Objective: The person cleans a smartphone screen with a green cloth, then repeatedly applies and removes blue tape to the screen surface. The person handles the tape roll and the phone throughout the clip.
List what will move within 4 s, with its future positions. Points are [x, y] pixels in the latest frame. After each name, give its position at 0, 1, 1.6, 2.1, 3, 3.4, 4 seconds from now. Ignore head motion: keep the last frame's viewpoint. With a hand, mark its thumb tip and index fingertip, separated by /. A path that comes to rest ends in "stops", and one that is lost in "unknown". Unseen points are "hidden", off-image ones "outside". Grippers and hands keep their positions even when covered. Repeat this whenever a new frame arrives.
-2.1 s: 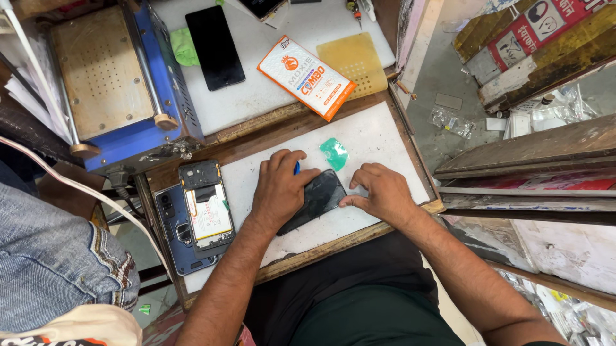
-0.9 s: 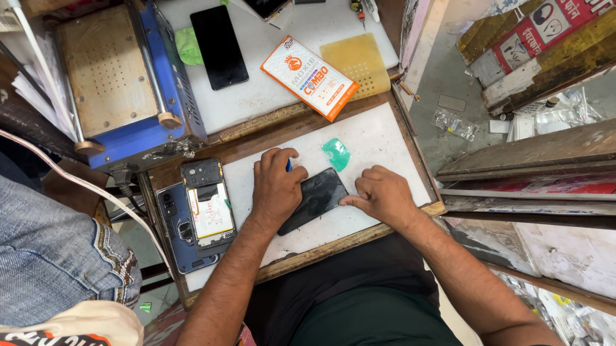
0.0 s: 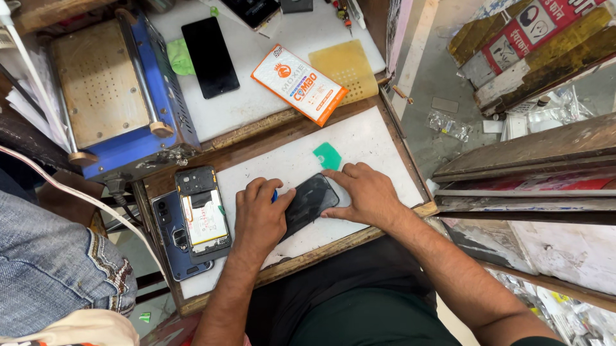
small blue roll (spool): [270, 197] [266, 186] [261, 205] [269, 217] [287, 245] [300, 252] [291, 242]
left hand: [282, 203]/[294, 191] [279, 185]/[284, 177] [275, 205]/[278, 191] [298, 271]/[308, 245] [288, 245]/[285, 235] [293, 258]/[299, 242] [283, 249]/[286, 234]
right hand: [325, 217]/[325, 171] [399, 158]/[396, 138] [299, 214]/[295, 182] [305, 263]/[285, 221] [348, 210]/[344, 218] [328, 236]/[314, 235] [380, 194]/[375, 197]

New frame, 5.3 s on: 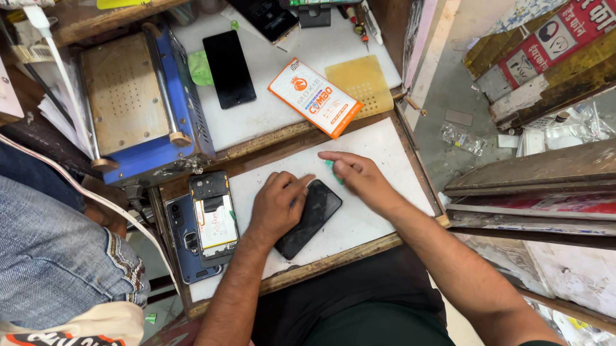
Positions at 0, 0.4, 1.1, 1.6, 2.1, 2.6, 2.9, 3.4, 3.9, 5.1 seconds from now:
left hand: [307, 190]/[316, 175] [296, 195]/[309, 181] [303, 194]/[313, 181] [303, 193]/[312, 181] [300, 187]/[306, 179] [302, 198]/[305, 183] [306, 195]/[304, 181] [297, 196]/[304, 188] [298, 197]/[309, 188] [291, 192]/[298, 195]
right hand: [321, 177]/[315, 169] [325, 205]/[322, 176] [331, 203]/[329, 175] [336, 216]/[330, 180] [335, 221]/[328, 182] [334, 219]/[334, 184] [335, 219]/[338, 188] [336, 219]/[338, 189] [335, 219]/[342, 191] [336, 217]/[337, 189]

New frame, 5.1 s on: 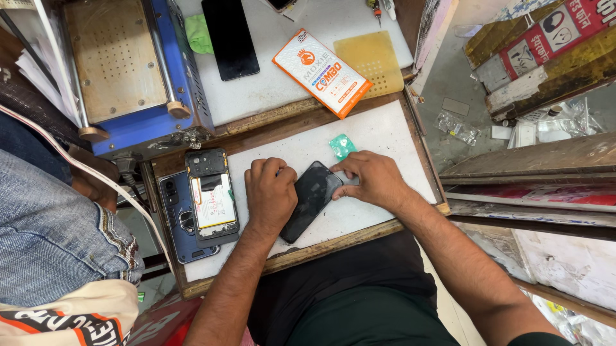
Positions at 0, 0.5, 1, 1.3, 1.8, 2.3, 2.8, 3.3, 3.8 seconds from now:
left hand: [288, 174]/[295, 178] [287, 175]/[295, 177] [290, 176]/[301, 172] [285, 177]/[293, 180] [283, 173]/[291, 178] [288, 174]/[295, 174] [275, 205]/[281, 199] [274, 178]/[271, 162] [316, 215]/[292, 174]
right hand: [333, 201]/[336, 172] [334, 201]/[337, 173] [332, 200]/[347, 177] [332, 201]/[338, 173] [332, 194]/[357, 181] [323, 209]/[310, 154] [324, 211]/[310, 158] [395, 137]/[391, 138] [439, 164]/[442, 158]

